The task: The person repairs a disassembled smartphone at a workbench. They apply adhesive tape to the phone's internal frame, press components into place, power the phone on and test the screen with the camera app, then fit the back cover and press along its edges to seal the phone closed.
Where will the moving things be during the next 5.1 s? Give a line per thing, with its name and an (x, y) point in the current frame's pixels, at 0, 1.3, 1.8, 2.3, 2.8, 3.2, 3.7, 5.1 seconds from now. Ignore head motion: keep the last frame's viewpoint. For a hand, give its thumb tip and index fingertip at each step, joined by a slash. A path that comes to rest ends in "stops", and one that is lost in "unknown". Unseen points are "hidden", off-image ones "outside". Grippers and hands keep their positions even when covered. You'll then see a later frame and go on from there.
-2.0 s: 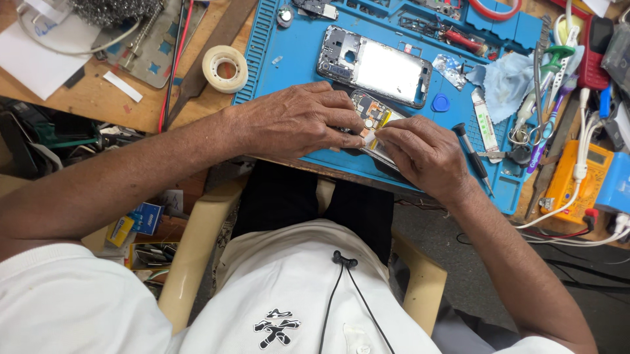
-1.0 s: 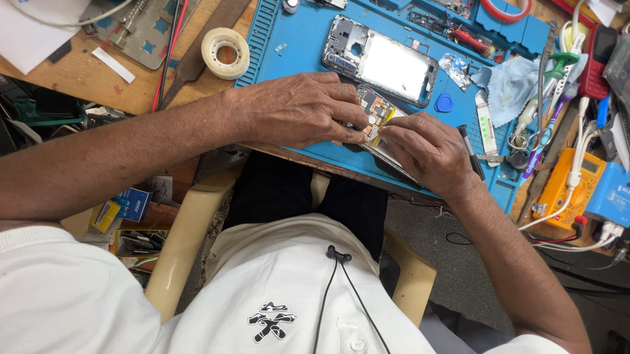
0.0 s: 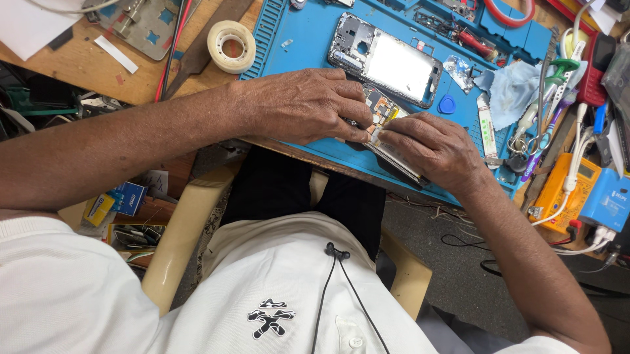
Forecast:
left hand: (339, 136)/(367, 137) (340, 132)/(368, 138) (339, 131)/(369, 136) (339, 131)/(369, 137) (341, 130)/(371, 136) (341, 130)/(371, 135) (341, 129)/(368, 135) (342, 155)/(369, 129)
right hand: (396, 149)/(383, 133) (398, 142)/(384, 131) (396, 142)/(384, 131) (397, 143)/(382, 131) (402, 143)/(380, 133) (407, 146)/(379, 132) (394, 155)/(378, 134) (380, 166)/(386, 129)

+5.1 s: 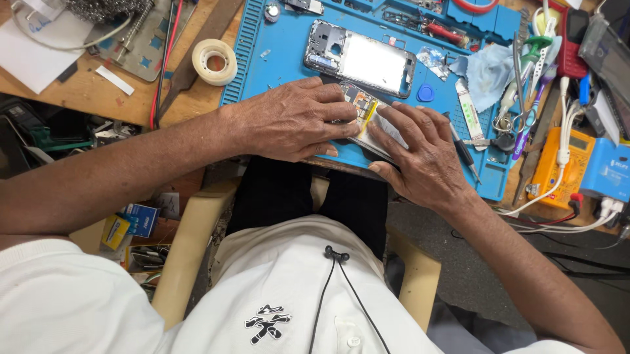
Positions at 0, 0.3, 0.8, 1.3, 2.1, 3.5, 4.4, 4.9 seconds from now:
silver and black phone midframe: (359, 59) (359, 59) (359, 59) (359, 59) (359, 59) (357, 67) (387, 3) (398, 35)
left hand: (334, 156)/(357, 128) (334, 156)/(353, 124) (335, 148)/(351, 116) (318, 150)/(341, 124) (306, 128)/(321, 94) (302, 53)/(307, 40) outside (364, 9)/(366, 14)
right hand: (372, 163)/(374, 126) (387, 152)/(391, 119) (353, 167)/(363, 125) (348, 176)/(353, 132) (368, 179)/(378, 147) (396, 159)/(420, 128) (441, 89)/(473, 56) (455, 59)/(460, 41)

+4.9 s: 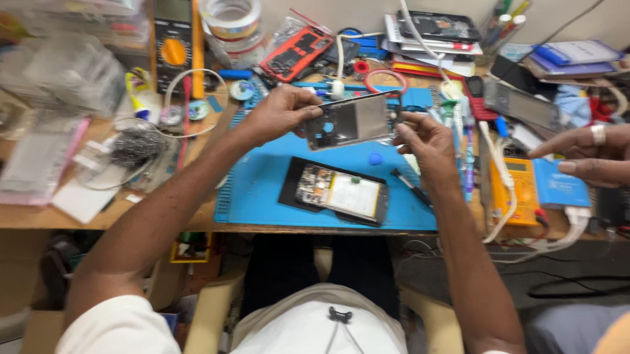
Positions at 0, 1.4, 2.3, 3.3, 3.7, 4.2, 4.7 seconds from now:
silver and black phone midframe: (351, 121) (365, 116) (341, 111) (337, 116) (330, 121) (331, 126) (332, 120)
green phone back cover in clear wrap: (522, 106) (522, 106) (522, 106) (522, 106) (524, 111) (574, 80) (577, 88)
left hand: (318, 112)/(322, 114) (316, 108)/(320, 101) (318, 104)/(323, 85) (311, 108)/(309, 95) (307, 114)/(301, 87) (306, 117)/(301, 95) (307, 115)/(305, 91)
right hand: (400, 127)/(400, 114) (407, 128)/(404, 117) (383, 122)/(379, 104) (368, 110)/(366, 91) (545, 125)/(526, 101) (603, 87)/(605, 69) (609, 90)/(610, 72)

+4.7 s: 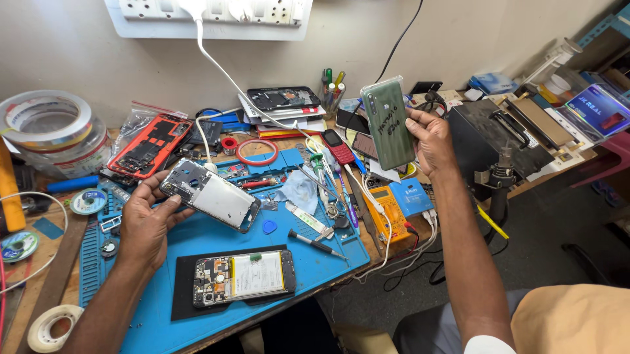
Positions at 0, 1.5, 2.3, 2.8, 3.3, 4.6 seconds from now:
silver and black phone midframe: (210, 195) (209, 196) (198, 206) stops
green phone back cover in clear wrap: (389, 124) (255, 172) (204, 175) (204, 177) (205, 178) (244, 150)
left hand: (179, 197)/(170, 173) (186, 185)/(187, 172) (225, 205)/(187, 156) (227, 206)/(187, 157) (232, 208)/(187, 159) (172, 180)/(168, 157)
right hand: (406, 122)/(402, 110) (276, 164)/(266, 151) (221, 182)/(214, 162) (220, 187)/(212, 164) (225, 185)/(214, 163) (269, 160)/(265, 156)

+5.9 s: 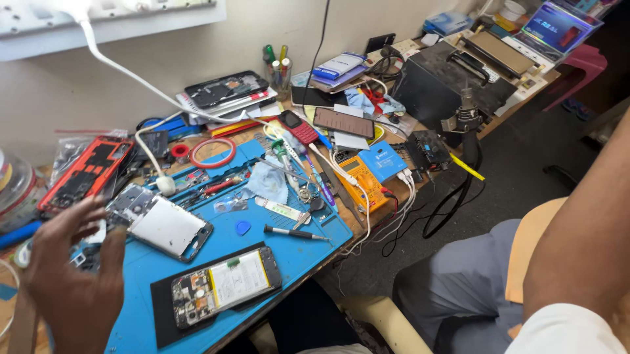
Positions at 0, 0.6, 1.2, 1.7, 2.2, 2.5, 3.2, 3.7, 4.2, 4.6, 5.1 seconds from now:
black smartphone with lit screen: (344, 123) (344, 123) (341, 124) (345, 111) (256, 131) (174, 163) (158, 180) (135, 184) (134, 183) (134, 186) (140, 188)
left hand: (124, 232)/(96, 211) (114, 336)/(96, 315) (127, 333)/(100, 311) (138, 334)/(116, 308) (210, 184)/(209, 143) (150, 180)/(183, 150) (119, 187)/(165, 155) (95, 191)/(163, 156) (93, 193)/(156, 157) (94, 193)/(158, 155) (100, 192)/(168, 162)

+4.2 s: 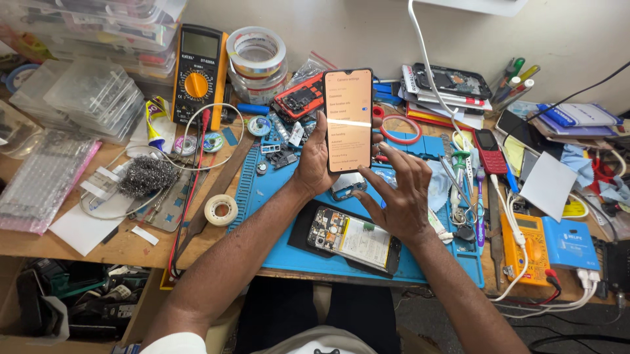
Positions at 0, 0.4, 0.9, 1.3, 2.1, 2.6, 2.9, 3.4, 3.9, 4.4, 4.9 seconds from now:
right hand: (355, 193)/(363, 168) (374, 159)/(390, 127) (374, 162)/(391, 131) (367, 170)/(378, 142) (357, 181)/(357, 166) (356, 181)/(357, 166) (356, 180)/(357, 166) (357, 179)/(356, 162) (365, 172)/(370, 146) (351, 181)/(373, 137) (356, 173)/(387, 133)

